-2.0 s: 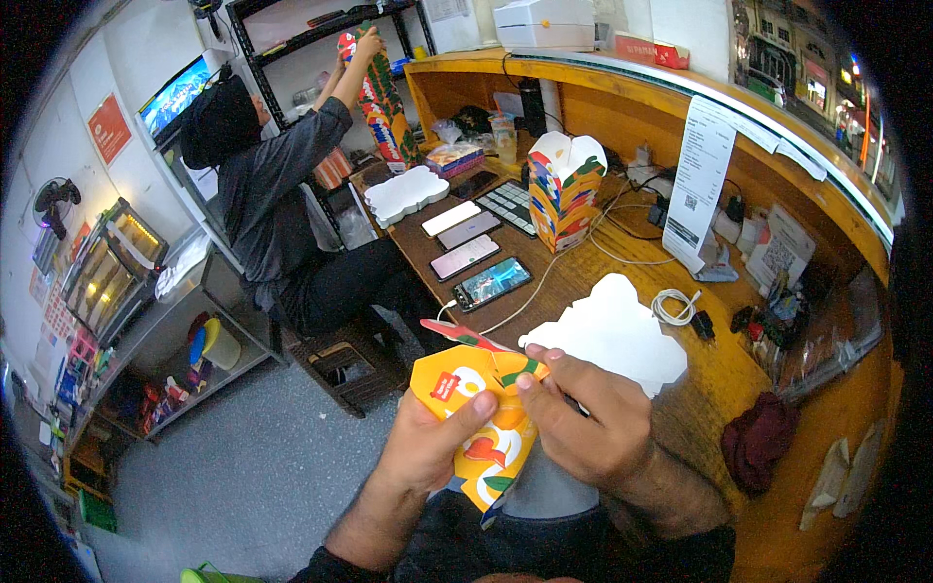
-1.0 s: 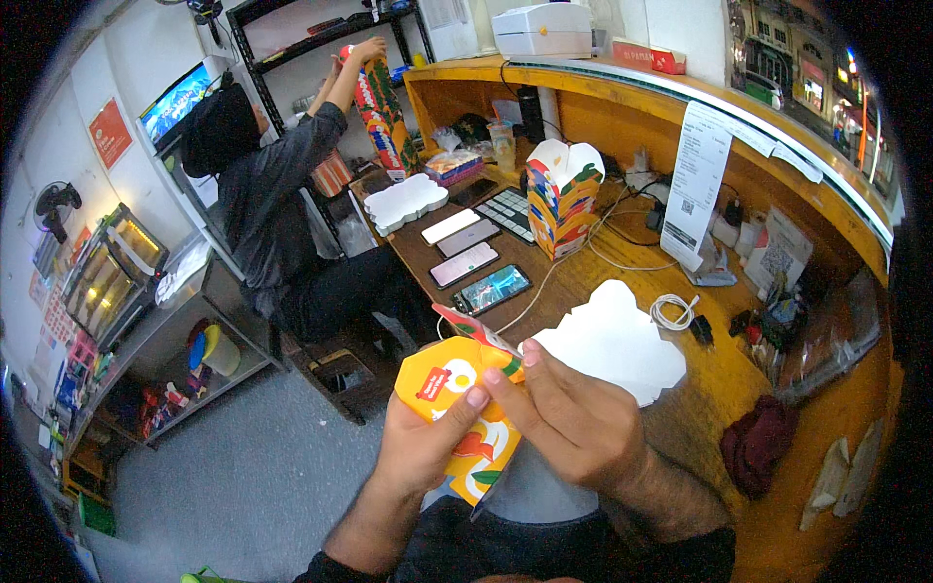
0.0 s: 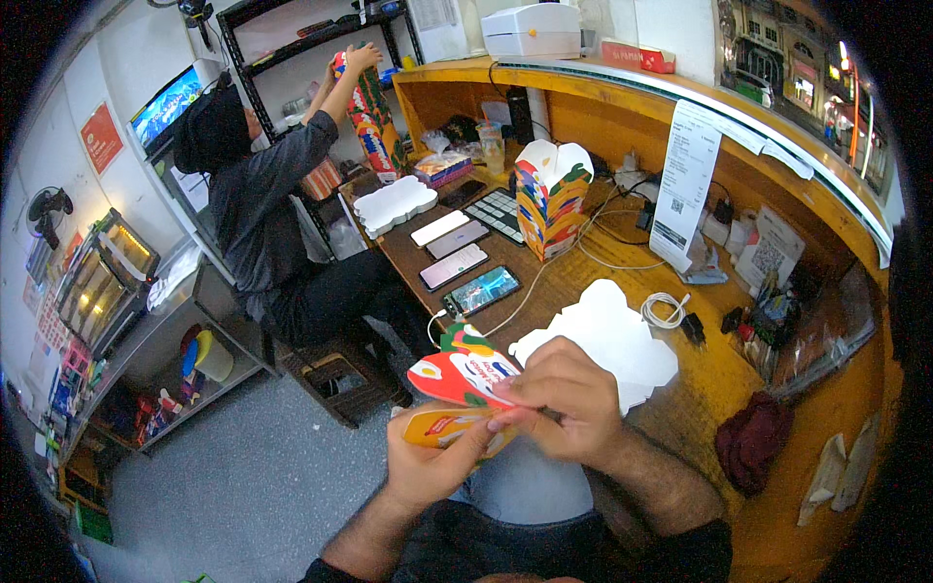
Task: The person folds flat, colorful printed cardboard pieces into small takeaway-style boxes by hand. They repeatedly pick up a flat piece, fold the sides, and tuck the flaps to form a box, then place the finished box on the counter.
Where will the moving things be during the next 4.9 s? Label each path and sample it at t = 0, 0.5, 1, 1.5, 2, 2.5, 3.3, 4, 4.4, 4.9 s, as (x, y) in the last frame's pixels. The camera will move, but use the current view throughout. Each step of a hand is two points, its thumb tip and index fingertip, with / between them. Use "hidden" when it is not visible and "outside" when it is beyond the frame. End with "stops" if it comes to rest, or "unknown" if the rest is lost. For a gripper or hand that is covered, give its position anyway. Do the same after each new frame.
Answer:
colorful printed cardboard takeaway box: (459, 391) (461, 417) (379, 386) (418, 390) (409, 405) (415, 403) (404, 451) (398, 458) (398, 453) (407, 394)
left hand: (489, 425)/(484, 409) (459, 476)/(465, 465) (370, 412)/(370, 387) (444, 479)/(440, 414) (387, 429)/(398, 410) (280, 399)/(341, 419) (501, 305)/(492, 254) (438, 343)/(431, 315) (398, 326)/(392, 306) (456, 463)/(428, 407)
right hand: (501, 419)/(498, 392) (475, 483)/(520, 464) (449, 473)/(463, 433) (439, 467)/(418, 432) (441, 503)/(406, 442) (468, 441)/(429, 408) (450, 473)/(438, 456) (449, 476)/(433, 457) (445, 474)/(428, 456) (467, 432)/(455, 388)

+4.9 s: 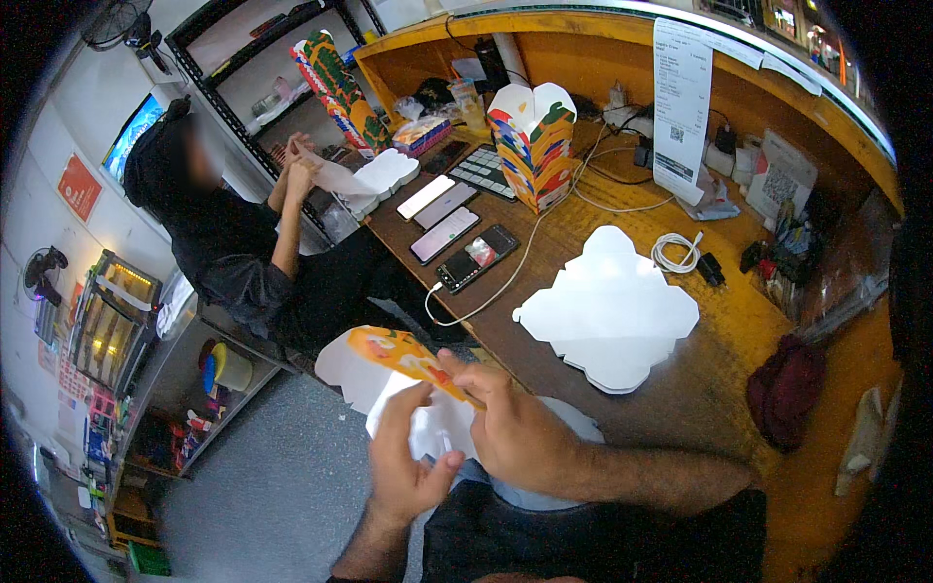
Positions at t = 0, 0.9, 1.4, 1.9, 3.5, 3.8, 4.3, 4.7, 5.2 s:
colorful printed cardboard takeaway box: (401, 386) (427, 390) (418, 426) (421, 427) (415, 424) (433, 443) (429, 455) (433, 460) (395, 443)
left hand: (463, 455)/(427, 396) (420, 453)/(407, 427) (437, 475)/(425, 468) (431, 475)/(426, 469) (434, 466)/(427, 445) (436, 458)/(402, 438) (430, 454)/(372, 420) (448, 462)/(437, 433) (321, 499)/(389, 411)
right hand: (472, 418)/(451, 373) (450, 452)/(428, 401) (452, 470)/(426, 437) (453, 469)/(440, 451) (455, 460)/(430, 427) (465, 448)/(442, 429) (465, 447)/(444, 434) (471, 427)/(456, 413) (479, 482)/(446, 476)

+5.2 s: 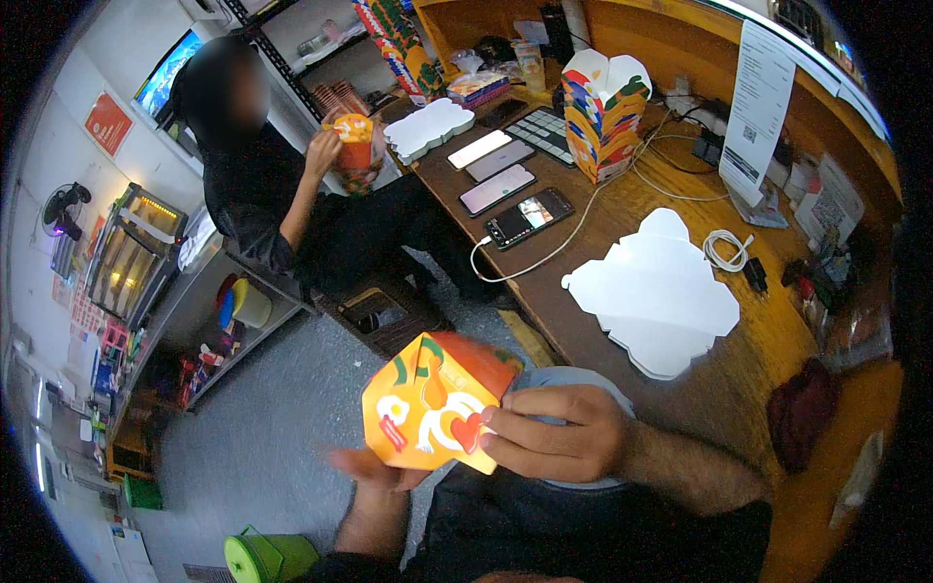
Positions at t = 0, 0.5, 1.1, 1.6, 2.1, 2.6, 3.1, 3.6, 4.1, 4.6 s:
colorful printed cardboard takeaway box: (434, 401) (451, 371) (441, 361) (446, 340) (448, 332) (442, 348) (445, 354) (437, 365) (428, 366) (438, 362)
left hand: (346, 455)/(428, 365) (451, 415)/(438, 363) (466, 389)/(446, 358) (474, 383)/(447, 353) (475, 377)/(459, 350) (481, 386)/(459, 355) (476, 404)/(456, 368) (489, 421)/(457, 372) (483, 411)/(451, 368) (455, 397)/(437, 360)
right hand: (516, 452)/(488, 442) (510, 446)/(471, 435) (505, 405)/(513, 389) (517, 399)/(527, 390) (521, 392)/(536, 386) (504, 398)/(522, 387) (500, 396)/(521, 371) (499, 405)/(510, 391) (501, 402)/(508, 394) (502, 391)/(510, 375)

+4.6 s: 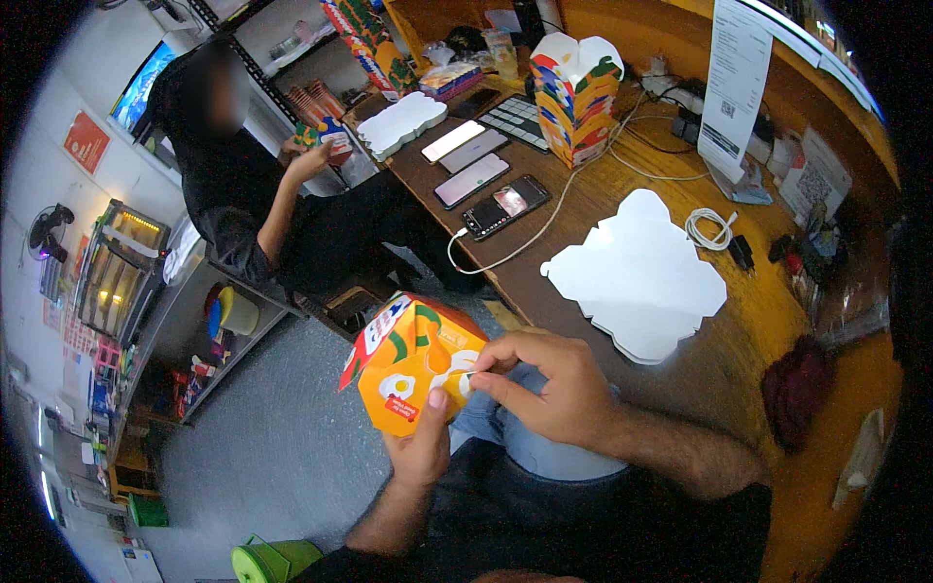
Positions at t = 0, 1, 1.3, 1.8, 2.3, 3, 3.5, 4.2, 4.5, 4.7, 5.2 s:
colorful printed cardboard takeaway box: (414, 360) (421, 327) (419, 348) (421, 347) (407, 334) (413, 365) (372, 416) (370, 453) stops
left hand: (435, 394)/(415, 357) (437, 377)/(424, 345) (458, 388)/(435, 352) (480, 404)/(448, 360) (485, 404)/(455, 361) (476, 387)/(468, 350) (451, 335)/(435, 313) (486, 245)/(450, 210) (484, 253)/(455, 225) (498, 248)/(471, 210) (499, 255)/(473, 218)
right hand: (479, 385)/(487, 369) (489, 379)/(509, 370) (482, 384)/(503, 357) (481, 388)/(496, 356) (484, 386)/(479, 369) (474, 483)/(497, 287) (472, 489)/(435, 426) (474, 494)/(421, 475) stops

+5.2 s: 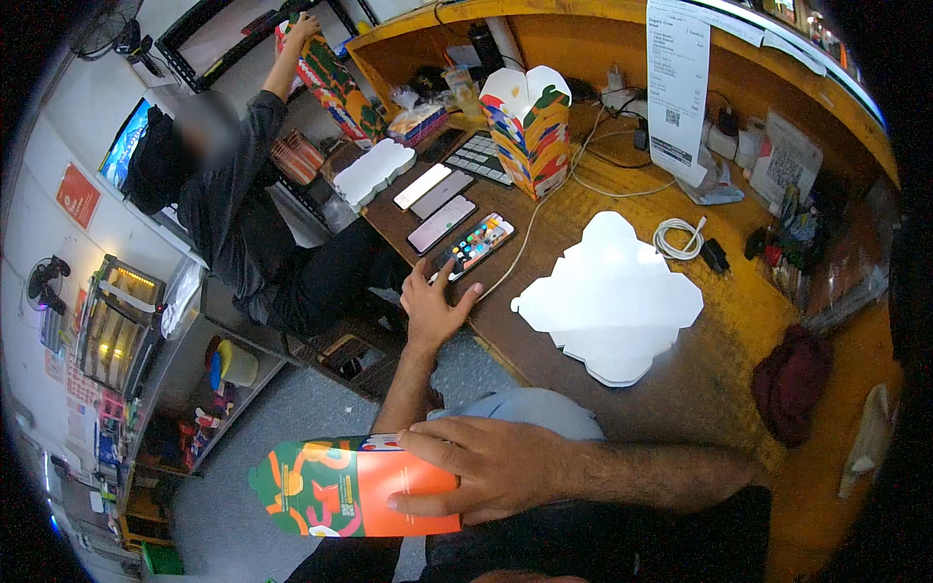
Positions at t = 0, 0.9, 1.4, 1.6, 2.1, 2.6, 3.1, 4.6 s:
colorful printed cardboard takeaway box: (356, 485) (416, 349) (392, 381) (388, 377) (410, 380) (459, 373) (438, 412) (382, 410)
left hand: (476, 293)/(447, 260) (425, 438)/(390, 371) (402, 421)/(396, 377) (391, 432)/(397, 382) (403, 444)/(425, 382) (469, 455)/(479, 420) (444, 451)/(426, 400) (422, 467)/(438, 450)
right hand: (458, 519)/(393, 505) (437, 442)/(467, 318) (450, 409)/(439, 338) (454, 403)/(448, 330) (464, 425)/(457, 343) (463, 459)/(478, 305) (449, 438)/(442, 349) (467, 467)/(437, 457)

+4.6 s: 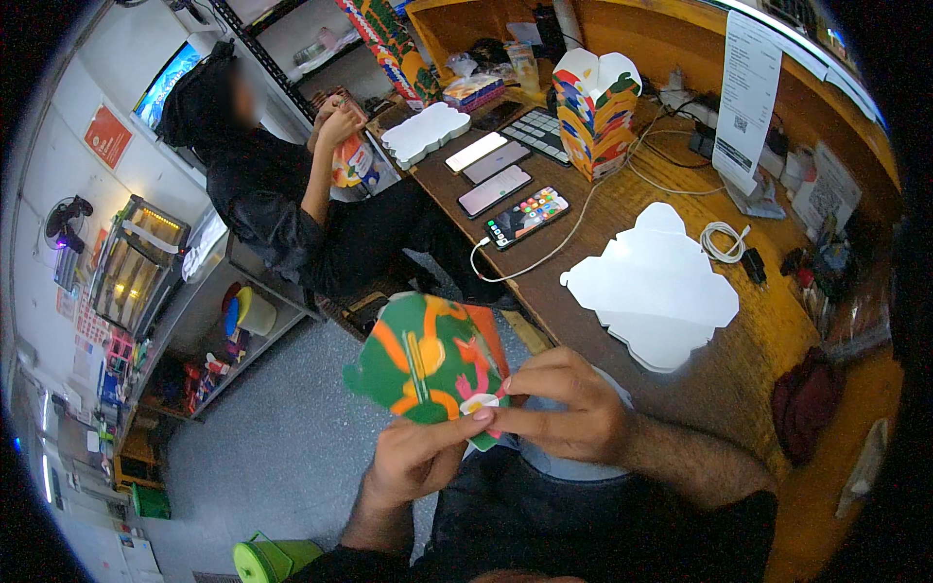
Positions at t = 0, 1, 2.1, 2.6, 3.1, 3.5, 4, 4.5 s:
colorful printed cardboard takeaway box: (433, 364) (461, 344) (471, 350) (461, 352) (466, 357) (469, 359) (464, 421) (475, 405)
left hand: (461, 430)/(487, 412) (461, 421)/(456, 392) (486, 432)/(477, 426) (473, 431)/(450, 417) (461, 420)/(464, 412) (479, 456)/(455, 431) (307, 356)/(410, 338) (447, 399)/(451, 353)
right hand: (511, 434)/(491, 418) (500, 426)/(483, 392) (507, 426)/(495, 415) (501, 432)/(478, 410) (502, 430)/(488, 410) (519, 436)/(498, 422) (509, 474)/(488, 475) (501, 467)/(484, 467)

